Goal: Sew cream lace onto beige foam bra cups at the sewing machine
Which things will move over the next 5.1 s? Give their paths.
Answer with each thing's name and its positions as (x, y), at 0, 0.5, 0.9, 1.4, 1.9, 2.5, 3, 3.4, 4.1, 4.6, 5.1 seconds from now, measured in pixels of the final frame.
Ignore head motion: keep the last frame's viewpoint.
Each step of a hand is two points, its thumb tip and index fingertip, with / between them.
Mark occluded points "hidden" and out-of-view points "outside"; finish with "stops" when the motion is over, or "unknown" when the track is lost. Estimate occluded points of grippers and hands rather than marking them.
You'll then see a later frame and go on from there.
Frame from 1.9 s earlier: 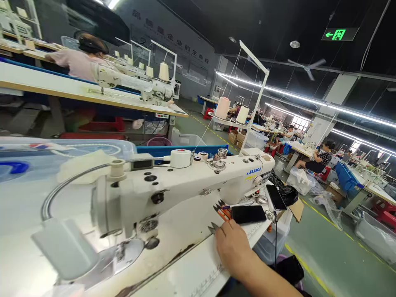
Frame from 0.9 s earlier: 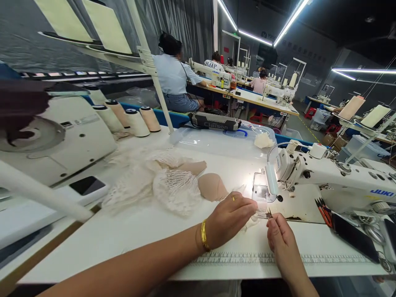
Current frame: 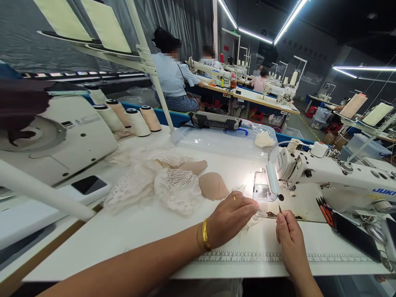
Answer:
black thread snips: (280, 211) (311, 212) stops
foam cup with cream lace attached: (255, 220) (261, 222) (253, 225) (250, 236) (253, 231) (256, 228) (265, 229) (261, 224) (264, 222) (263, 222) (264, 217)
left hand: (252, 209)/(260, 210) (256, 220)/(265, 217) (250, 230)/(260, 241) (245, 205)/(250, 214) (252, 214)/(256, 212) (258, 211)/(260, 213) (258, 254)/(264, 244) (248, 223)/(249, 226) (252, 220)/(255, 224) (254, 217)/(256, 221) (252, 207)/(251, 211)
right hand: (280, 215)/(278, 229) (270, 213)/(268, 204) (270, 228)/(271, 216) (261, 233)/(271, 210) (266, 231)/(276, 208) (269, 228)/(277, 207) (271, 231)/(271, 214) (278, 203)/(268, 206) (281, 205)/(270, 203) (281, 204)/(270, 201) (277, 212)/(266, 212)

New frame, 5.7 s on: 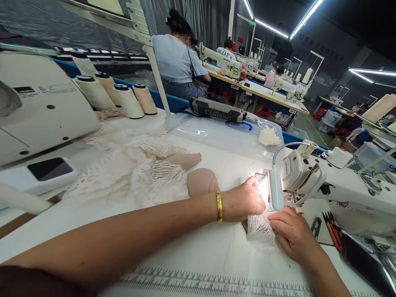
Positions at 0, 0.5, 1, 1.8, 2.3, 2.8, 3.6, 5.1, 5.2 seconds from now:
foam cup with cream lace attached: (262, 226) (268, 221) (270, 218) (267, 218) (266, 208) (266, 213) stops
right hand: (280, 228)/(267, 230) (288, 216)/(279, 212) (288, 212)/(280, 206) (285, 215)/(274, 216) (277, 216)/(270, 210) (285, 214)/(270, 207) (285, 214)/(272, 206) (288, 211)/(281, 206) (286, 216)/(277, 211)

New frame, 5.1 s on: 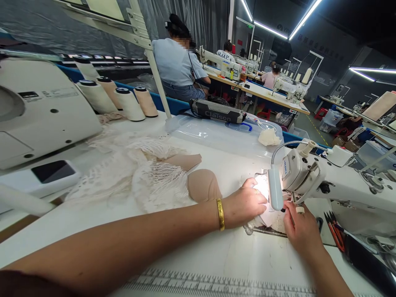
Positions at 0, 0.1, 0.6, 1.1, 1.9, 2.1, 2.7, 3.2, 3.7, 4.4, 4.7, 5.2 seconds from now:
foam cup with cream lace attached: (269, 214) (268, 213) (262, 190) (265, 181) stops
cream lace piece: (161, 182) (161, 182) (161, 182) (161, 182) (167, 218) (189, 259) (193, 274) (220, 250) (221, 248) (222, 270) outside (245, 193)
beige foam bra cup: (204, 185) (204, 185) (204, 185) (204, 185) (204, 185) (204, 185) (204, 185) (210, 191) (214, 210) (225, 253) (217, 280) hidden
left hand: (259, 206)/(262, 213) (258, 207)/(261, 214) (258, 217)/(254, 222) (261, 200)/(259, 205) (153, 228)/(165, 229) (172, 234)/(174, 228) (199, 221)/(193, 226) (194, 193)/(210, 191) unknown
right hand: (289, 211)/(282, 206) (287, 216)/(278, 211) (282, 223)/(272, 224) (280, 215)/(271, 211) (260, 238)/(254, 226) (220, 259)/(224, 229) (227, 251)/(230, 246) (249, 216)/(249, 222) (259, 212)/(255, 213) (255, 241)/(259, 219) (254, 263)/(250, 237) (261, 221)/(253, 224)

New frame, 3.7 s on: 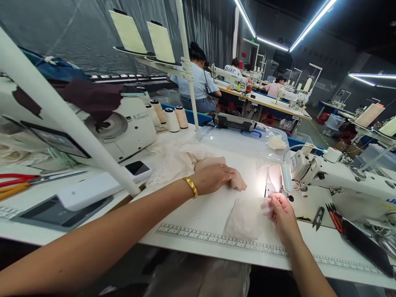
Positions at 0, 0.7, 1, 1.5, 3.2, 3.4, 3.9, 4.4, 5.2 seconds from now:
cream lace piece: (247, 219) (252, 227) (250, 236) (261, 183) (268, 202) (268, 201) (269, 202) (269, 201) (251, 201)
beige foam bra cup: (239, 196) (252, 220) (251, 230) hidden hidden hidden hidden hidden hidden
right hand: (273, 196)/(269, 199) (272, 212)/(273, 200) (273, 221)/(270, 204) (273, 205)/(268, 207) (285, 204)/(276, 199) (285, 204)/(276, 200) (285, 204)/(278, 204) (286, 203)/(277, 202) (274, 208)/(277, 201)

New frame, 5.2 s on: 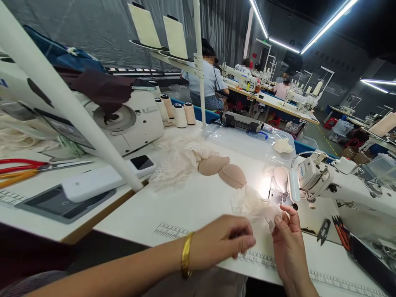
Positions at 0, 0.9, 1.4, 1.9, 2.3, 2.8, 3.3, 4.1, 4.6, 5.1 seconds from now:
cream lace piece: (255, 208) (263, 227) (263, 237) (255, 209) (255, 208) (255, 201) (273, 248) (283, 241) (281, 234) (280, 226)
beige foam bra cup: hidden (268, 230) (270, 240) (271, 231) (273, 230) (271, 220) (277, 222) (281, 218) (281, 213) (281, 208)
left hand: (255, 228)/(252, 235) (269, 225)/(271, 212) (269, 238)/(274, 225) (269, 211)/(270, 208) (270, 209)/(271, 207) (274, 200)/(274, 200) (260, 225)/(262, 231) (266, 219)/(270, 225) (268, 212)/(267, 216) (266, 209)/(267, 212)
right hand: (279, 218)/(282, 210) (289, 223)/(292, 208) (291, 220)/(287, 211) (280, 231)/(288, 210) (280, 229)/(289, 210) (273, 242)/(286, 213) (288, 210)/(281, 214) (294, 213)/(283, 209) (295, 213)/(283, 207) (294, 215)/(285, 215)

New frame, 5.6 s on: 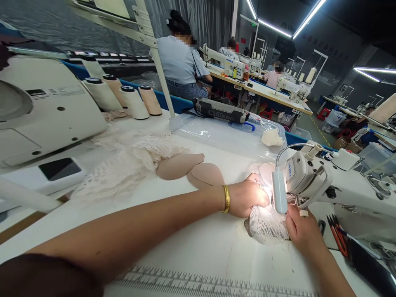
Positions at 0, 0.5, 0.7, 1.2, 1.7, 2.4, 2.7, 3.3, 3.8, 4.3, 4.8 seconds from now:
cream lace piece: (268, 225) (269, 225) (270, 225) (269, 230) (264, 207) (272, 221) (268, 218) (267, 216) stops
beige foam bra cup: hidden hidden hidden hidden (264, 199) (266, 213) (266, 211) (266, 208) stops
left hand: (250, 207)/(256, 213) (247, 207)/(256, 213) (249, 207)/(258, 213) (246, 212)/(251, 216) (258, 216)/(257, 207) (250, 213)/(263, 220) (254, 205)/(267, 214) (251, 202)/(263, 212) (253, 203)/(265, 210) (253, 206)/(265, 212) (253, 206)/(264, 212)
right hand: (290, 215)/(281, 204) (290, 212)/(283, 203) (293, 212)/(285, 207) (293, 216)/(284, 211) (275, 224)/(271, 209) (294, 217)/(283, 221) (283, 216)/(274, 212) (286, 214)/(278, 206) (289, 210)/(284, 206) (289, 211)/(283, 207) (289, 212)/(285, 211)

